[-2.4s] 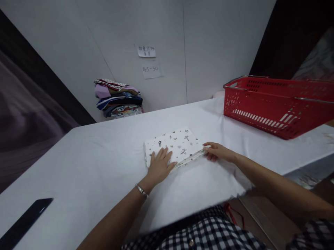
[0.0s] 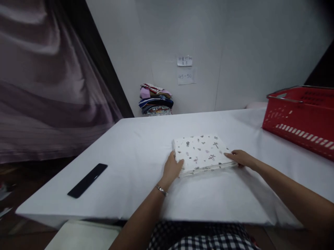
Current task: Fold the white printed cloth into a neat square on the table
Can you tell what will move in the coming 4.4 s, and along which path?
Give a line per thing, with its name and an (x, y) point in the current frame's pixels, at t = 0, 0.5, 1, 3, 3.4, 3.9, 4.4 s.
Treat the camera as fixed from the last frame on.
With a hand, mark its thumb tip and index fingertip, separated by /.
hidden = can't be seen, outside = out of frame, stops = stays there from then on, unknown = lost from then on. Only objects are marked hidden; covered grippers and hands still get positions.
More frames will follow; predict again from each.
white printed cloth: (202, 153) (209, 155) (209, 154) (210, 157) (209, 156) stops
left hand: (181, 160)/(176, 152) (192, 170)/(186, 161) (181, 157)/(187, 157) (176, 152)/(181, 148) (177, 153)/(179, 145) (177, 153)/(182, 148) (177, 154)/(181, 148)
right hand: (224, 153)/(229, 158) (233, 148)/(235, 149) (234, 149)/(234, 149) (214, 135)/(219, 135) (212, 135)/(217, 133) (192, 163)/(194, 164) (190, 165)/(191, 165)

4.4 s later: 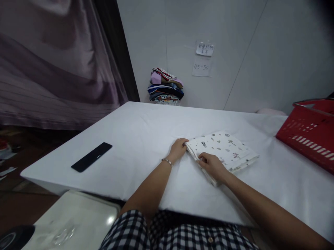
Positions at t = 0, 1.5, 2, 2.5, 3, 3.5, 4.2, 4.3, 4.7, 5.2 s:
white printed cloth: (222, 153) (222, 152) (220, 151) (219, 150) (217, 151) (217, 151) (217, 155) (215, 154) (205, 150) (206, 146)
left hand: (184, 147)/(189, 141) (183, 149)/(191, 147) (201, 158)/(207, 156) (217, 185)/(219, 175) (218, 185)/(217, 177) (219, 186)/(217, 178) (194, 141)/(191, 141) (192, 140)/(190, 140) (184, 143)/(182, 143) (179, 150)/(181, 143)
right hand: (198, 161)/(199, 161) (202, 173)/(198, 164) (235, 176)/(229, 169) (255, 155)/(252, 159) (252, 150)/(254, 153) (250, 151)/(252, 148) (232, 141)/(235, 141) (229, 136)/(231, 135) (218, 134)/(222, 131) (205, 173)/(202, 165)

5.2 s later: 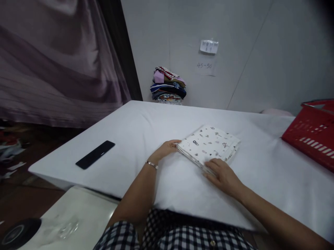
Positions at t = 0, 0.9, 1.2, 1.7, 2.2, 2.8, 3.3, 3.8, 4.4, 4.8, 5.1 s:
left hand: (181, 150)/(182, 142) (177, 149)/(179, 147) (181, 149)/(187, 144) (198, 155)/(201, 155) (227, 170)/(220, 164) (220, 163)/(218, 166) (218, 160)/(218, 164) (219, 161)/(218, 164) (223, 168)/(220, 164) (224, 173)/(221, 166) (223, 176)/(222, 169)
right hand: (206, 174)/(204, 166) (211, 175)/(204, 169) (210, 174)/(204, 168) (214, 180)/(205, 169) (237, 150)/(237, 154) (235, 147)/(239, 152) (232, 150)/(235, 153) (231, 151)/(233, 153) (234, 148)/(236, 152) (236, 137)/(238, 142) (234, 139)/(236, 140)

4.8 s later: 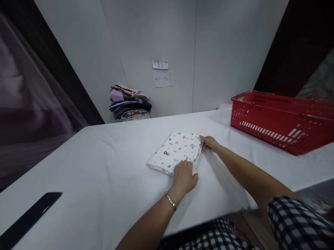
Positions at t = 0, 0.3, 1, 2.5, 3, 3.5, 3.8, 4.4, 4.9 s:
white printed cloth: (177, 153) (177, 153) (176, 155) (181, 156) (174, 155) (167, 157) stops
left hand: (196, 174)/(192, 168) (195, 178)/(193, 171) (196, 180)/(195, 172) (163, 154)/(158, 156) (154, 158)/(153, 159) (150, 175)/(151, 162) (148, 173)/(150, 165) (145, 179)/(150, 168) (150, 176)/(151, 165)
right hand: (199, 136)/(202, 141) (199, 138)/(201, 140) (186, 146)/(188, 141) (192, 139)/(194, 137) (184, 136)/(185, 131) (180, 179)/(173, 171) stops

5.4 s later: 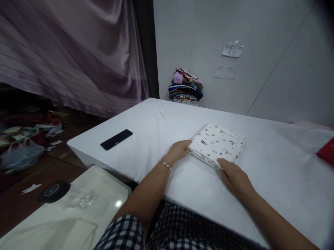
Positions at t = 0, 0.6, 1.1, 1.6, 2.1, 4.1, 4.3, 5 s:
left hand: (189, 150)/(194, 144) (188, 148)/(188, 145) (187, 150)/(191, 144) (187, 151)/(190, 145) (201, 149)/(202, 141) (201, 156)/(198, 157) stops

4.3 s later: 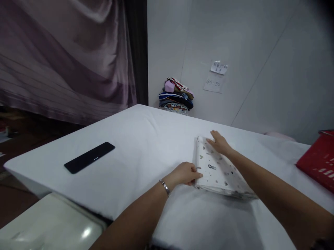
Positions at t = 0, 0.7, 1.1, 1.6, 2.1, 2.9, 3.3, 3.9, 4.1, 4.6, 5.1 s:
white printed cloth: (220, 168) (219, 166) (218, 167) (224, 167) (222, 166) (204, 169) (210, 169) (221, 177) (224, 179) stops
left hand: (202, 176)/(196, 177) (202, 178)/(195, 178) (201, 177)/(196, 178) (202, 177)/(196, 177) (203, 177)/(196, 178) (177, 158)/(175, 150) (201, 195)/(200, 176) (187, 201)/(197, 188) (180, 198)/(193, 184) (199, 199)/(199, 193) (198, 200)/(199, 194)
right hand: (208, 141)/(210, 134) (193, 155)/(196, 146) (204, 156)/(208, 147) (219, 155)/(222, 148) (233, 153)/(234, 151) (238, 193)/(239, 176) (240, 160)/(238, 156) (247, 184)/(244, 173) (259, 200)/(255, 182) (241, 205)/(231, 197) (243, 206)/(233, 198)

